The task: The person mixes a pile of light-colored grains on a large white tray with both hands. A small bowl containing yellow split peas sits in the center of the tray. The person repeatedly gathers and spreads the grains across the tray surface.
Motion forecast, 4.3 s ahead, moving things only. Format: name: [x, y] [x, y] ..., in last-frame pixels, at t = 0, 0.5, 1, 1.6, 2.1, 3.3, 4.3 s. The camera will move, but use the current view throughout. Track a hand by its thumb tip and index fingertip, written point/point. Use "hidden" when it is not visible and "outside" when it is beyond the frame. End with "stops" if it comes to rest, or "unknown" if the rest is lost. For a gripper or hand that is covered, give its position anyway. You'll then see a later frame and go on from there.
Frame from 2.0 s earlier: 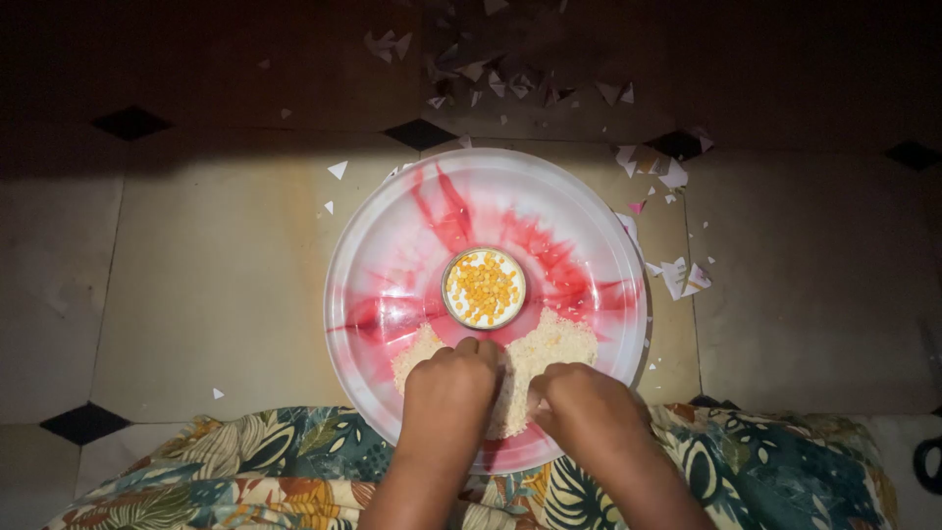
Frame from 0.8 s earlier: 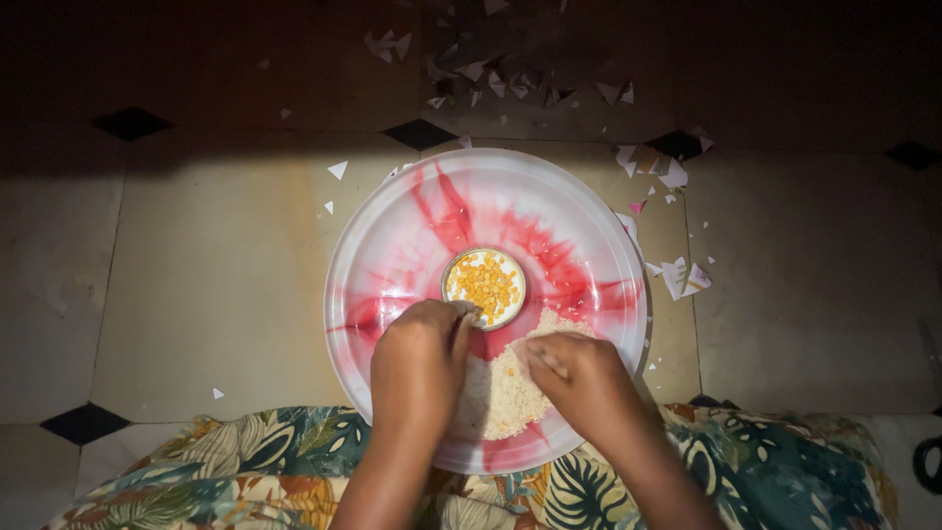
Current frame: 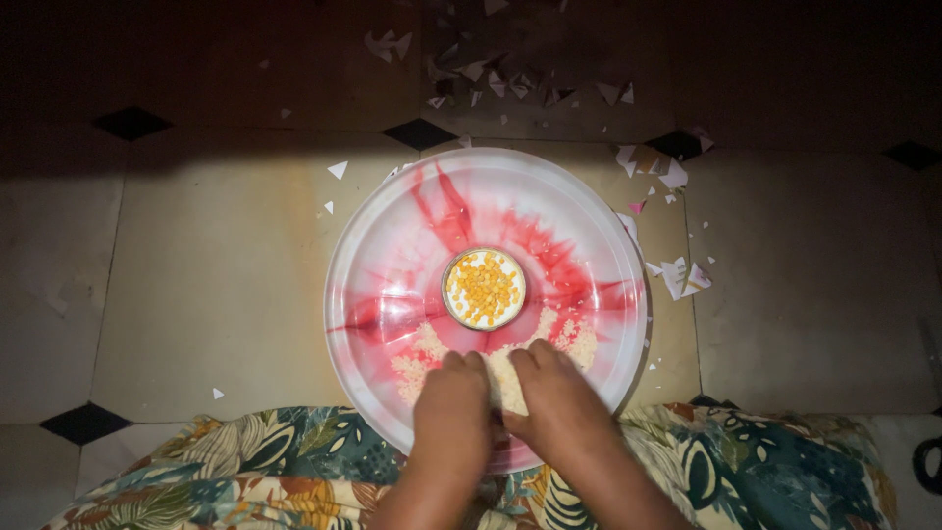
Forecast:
left hand: [485, 420]/[473, 374] [456, 377]/[465, 364] [471, 385]/[478, 378] [473, 383]/[476, 374] [491, 382]/[477, 373] [485, 403]/[475, 398] [478, 314]/[474, 282]
right hand: [512, 420]/[512, 355] [548, 382]/[541, 358] [525, 399]/[531, 389] [532, 400]/[529, 381] [558, 380]/[540, 382] [554, 374]/[530, 371] [546, 319]/[537, 285]

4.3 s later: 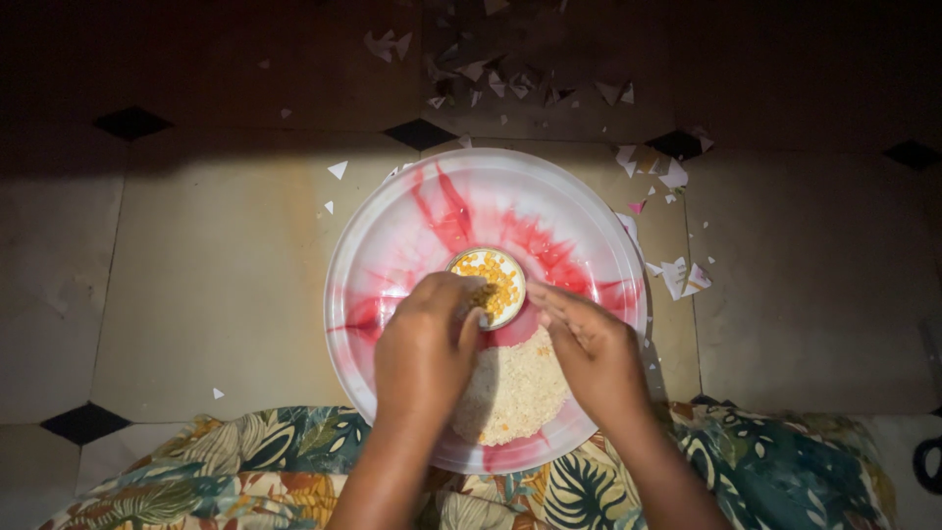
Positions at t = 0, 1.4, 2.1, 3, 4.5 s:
left hand: [479, 316]/[474, 284] [456, 383]/[457, 381] [445, 398]/[445, 392] [449, 399]/[448, 380] [452, 401]/[455, 393]
right hand: [546, 322]/[537, 288] [540, 367]/[537, 346] [545, 375]/[543, 354] [522, 383]/[529, 362] [514, 398]/[513, 370]

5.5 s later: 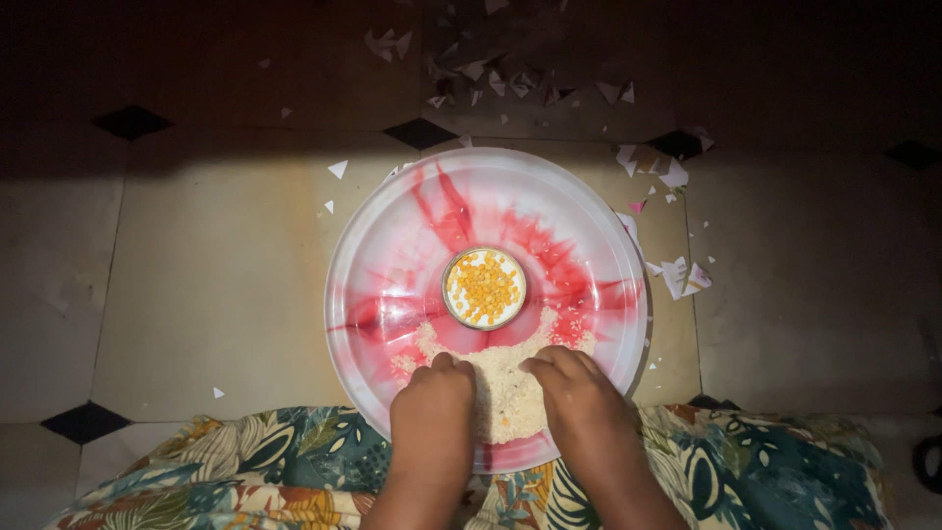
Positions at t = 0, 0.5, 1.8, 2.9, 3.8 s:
right hand: [551, 387]/[530, 366] [540, 385]/[534, 370] [534, 387]/[532, 361] [535, 377]/[536, 366] [548, 368]/[550, 359]

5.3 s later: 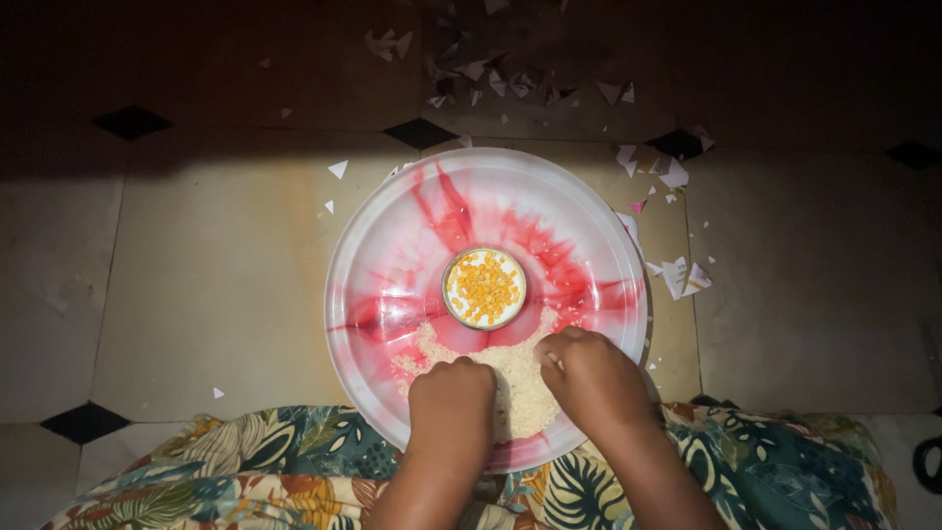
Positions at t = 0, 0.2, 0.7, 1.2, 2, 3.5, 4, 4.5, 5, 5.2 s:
left hand: [469, 402]/[474, 393] [470, 403]/[474, 395] [478, 401]/[475, 398] [480, 405]/[484, 400] [429, 388]/[432, 381] [456, 394]/[457, 381] [486, 406]/[483, 388] [454, 390]/[458, 383] [470, 397]/[474, 394] [468, 403]/[472, 400]
right hand: [549, 362]/[548, 359] [548, 360]/[549, 359] [543, 355]/[541, 345] [517, 412]/[511, 406] [508, 418]/[497, 415] [537, 382]/[541, 340] [531, 377]/[527, 349] [517, 411]/[514, 385] [542, 373]/[546, 366] [549, 379]/[551, 372]

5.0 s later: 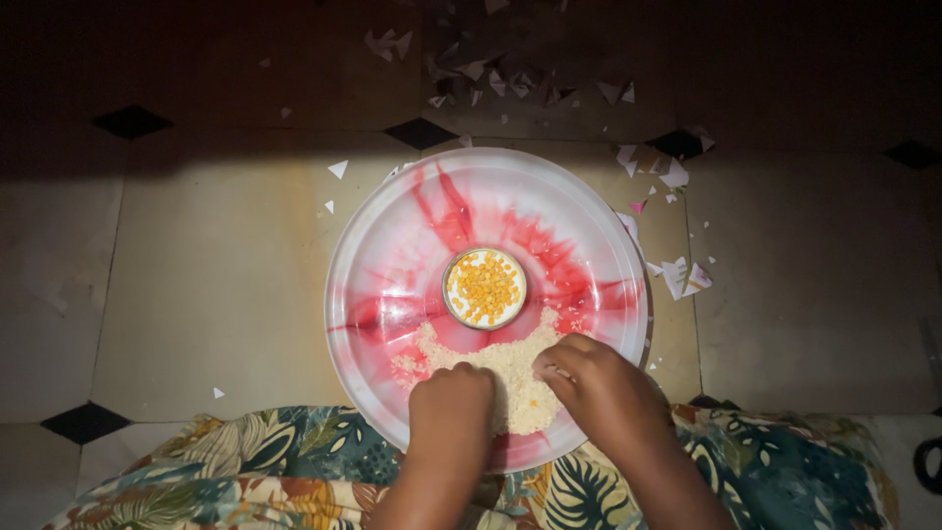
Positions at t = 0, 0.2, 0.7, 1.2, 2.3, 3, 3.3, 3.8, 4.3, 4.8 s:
left hand: [469, 398]/[474, 395] [468, 404]/[472, 401] [474, 403]/[475, 400] [481, 402]/[480, 402] [478, 404]/[480, 401] [476, 390]/[477, 390] [442, 355]/[439, 350] [475, 387]/[477, 366] [488, 426]/[483, 405] [458, 387]/[459, 383]
right hand: [542, 375]/[546, 367] [549, 381]/[551, 373] [533, 379]/[532, 370] [536, 367]/[536, 360] [532, 371]/[534, 366] [534, 362]/[534, 354] [533, 380]/[553, 319] [524, 383]/[520, 352] [516, 419]/[511, 388] [546, 372]/[547, 369]

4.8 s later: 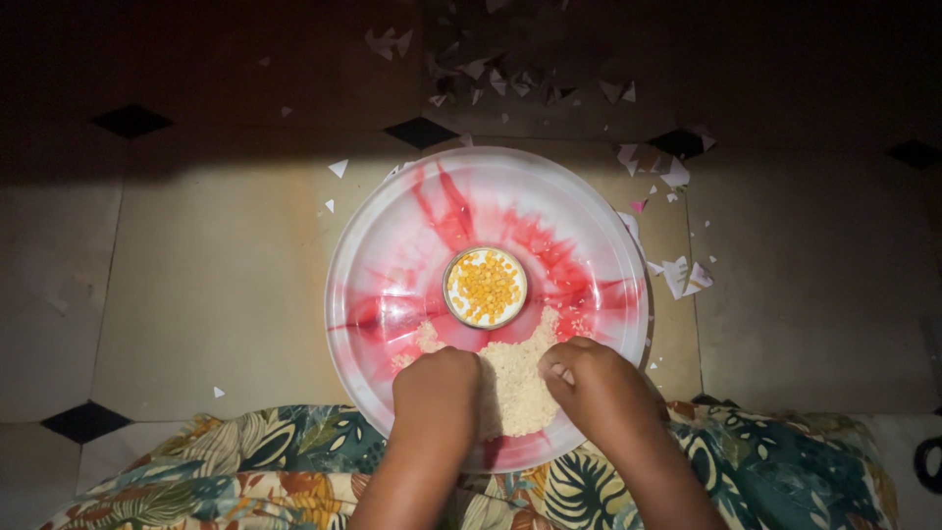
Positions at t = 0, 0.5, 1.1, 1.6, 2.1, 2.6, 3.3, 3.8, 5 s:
left hand: [460, 385]/[462, 382] [483, 404]/[485, 398] [479, 379]/[474, 375] [475, 364]/[471, 361] [458, 328]/[441, 316] [502, 413]/[496, 383] [428, 369]/[425, 348] [488, 390]/[487, 390] [482, 406]/[485, 393]
right hand: [549, 371]/[549, 368] [540, 372]/[544, 360] [538, 353]/[539, 343] [545, 358]/[543, 351] [563, 323]/[552, 293] [528, 417]/[522, 350] [514, 424]/[506, 351] [541, 375]/[533, 352] [531, 419]/[523, 392]

